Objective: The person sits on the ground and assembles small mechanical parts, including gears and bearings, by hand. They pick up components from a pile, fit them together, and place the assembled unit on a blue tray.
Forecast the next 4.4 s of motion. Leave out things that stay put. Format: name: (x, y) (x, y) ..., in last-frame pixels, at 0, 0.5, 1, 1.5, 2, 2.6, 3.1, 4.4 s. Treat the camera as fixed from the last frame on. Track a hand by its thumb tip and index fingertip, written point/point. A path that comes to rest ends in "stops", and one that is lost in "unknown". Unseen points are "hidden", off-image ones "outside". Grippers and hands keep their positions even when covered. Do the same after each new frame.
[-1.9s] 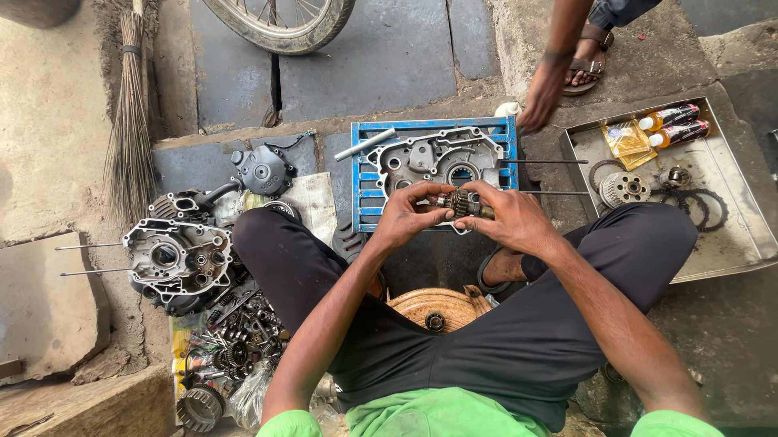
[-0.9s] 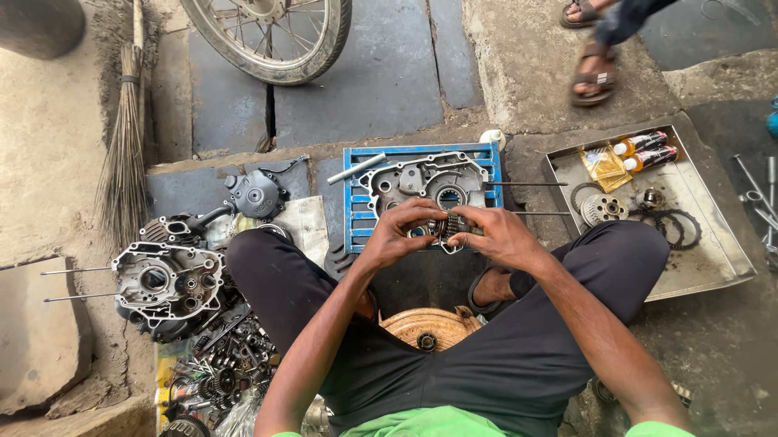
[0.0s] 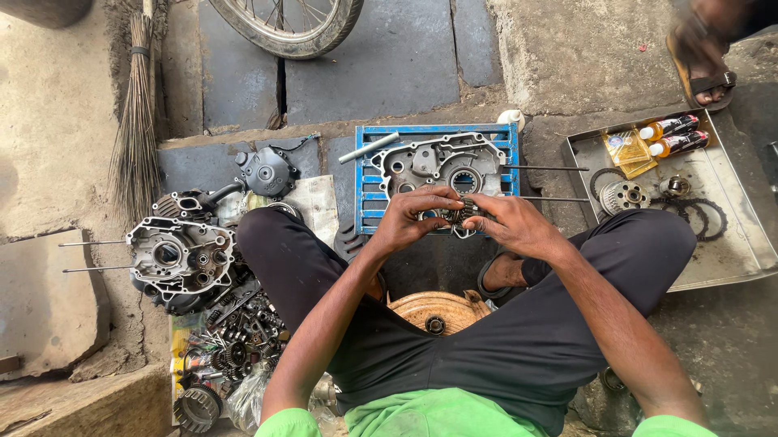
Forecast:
left hand: (448, 226)/(461, 205) (451, 217)/(458, 187) (448, 208)/(450, 192) (450, 213)/(452, 198) (451, 211)/(452, 194) stops
right hand: (466, 229)/(467, 198) (465, 218)/(475, 212) (460, 225)/(468, 186) stops

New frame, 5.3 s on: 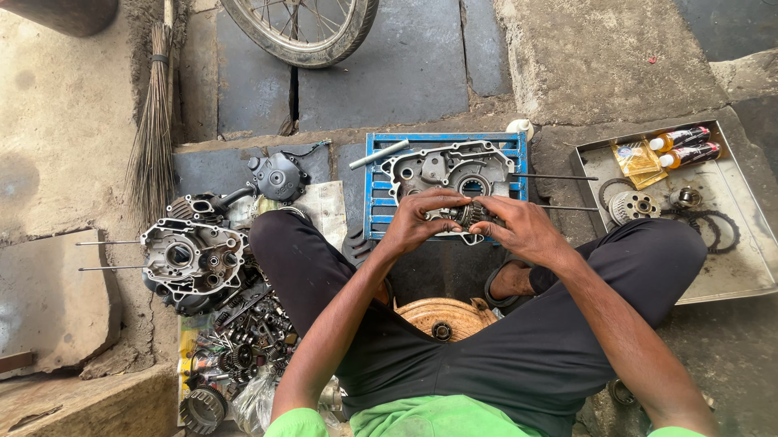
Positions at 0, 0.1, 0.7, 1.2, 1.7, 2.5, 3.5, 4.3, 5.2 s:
steel shaft with gears: (469, 215) (470, 214) (472, 204) (472, 205) (472, 209) (469, 205) (471, 194) (459, 192) (458, 208)
left hand: (459, 229)/(468, 202) (460, 230)/(469, 202) (460, 214)/(460, 197) (459, 214)/(458, 198) (458, 222)/(465, 195) (458, 217)/(462, 191) (456, 212)/(461, 179) (455, 211)/(450, 186) (459, 232)/(450, 195)
right hand: (473, 235)/(477, 201) (475, 234)/(476, 202) (467, 230)/(479, 189) (468, 232)/(477, 193) (471, 232)/(477, 197) (464, 231)/(474, 186) (472, 215)/(479, 186) (466, 226)/(463, 183) (468, 221)/(462, 196)

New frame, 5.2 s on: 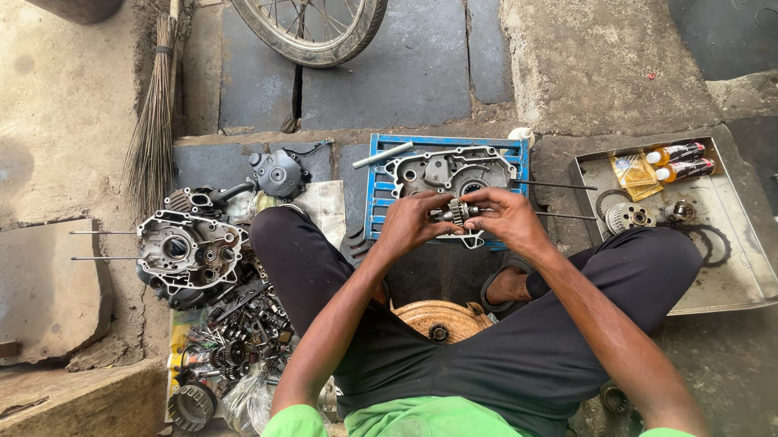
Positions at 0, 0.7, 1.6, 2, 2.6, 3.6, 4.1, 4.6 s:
steel shaft with gears: (457, 212) (455, 212) (461, 214) (461, 215) (461, 215) (463, 216) (480, 232) (471, 231)
left hand: (458, 236)/(450, 199) (457, 236)/(449, 199) (464, 237)/(458, 203) (462, 237)/(456, 208) (462, 232)/(456, 212) (462, 232)/(458, 217) (268, 260)/(269, 248) (356, 315)/(364, 317)
right hand: (468, 225)/(462, 200) (468, 224)/(460, 200) (472, 225)/(466, 201) (471, 227)/(466, 203) (473, 227)/(466, 202) (470, 232)/(461, 203) (486, 239)/(483, 210) (475, 238)/(473, 204)

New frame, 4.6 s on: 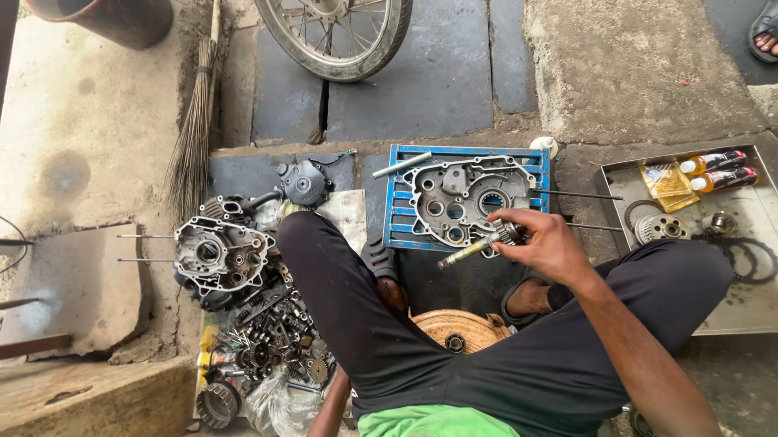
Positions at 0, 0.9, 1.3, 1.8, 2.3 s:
left hand: (376, 323)/(384, 325) (355, 396)/(367, 391) (367, 408)/(364, 372) (365, 399)/(366, 376) (371, 392)/(359, 336)

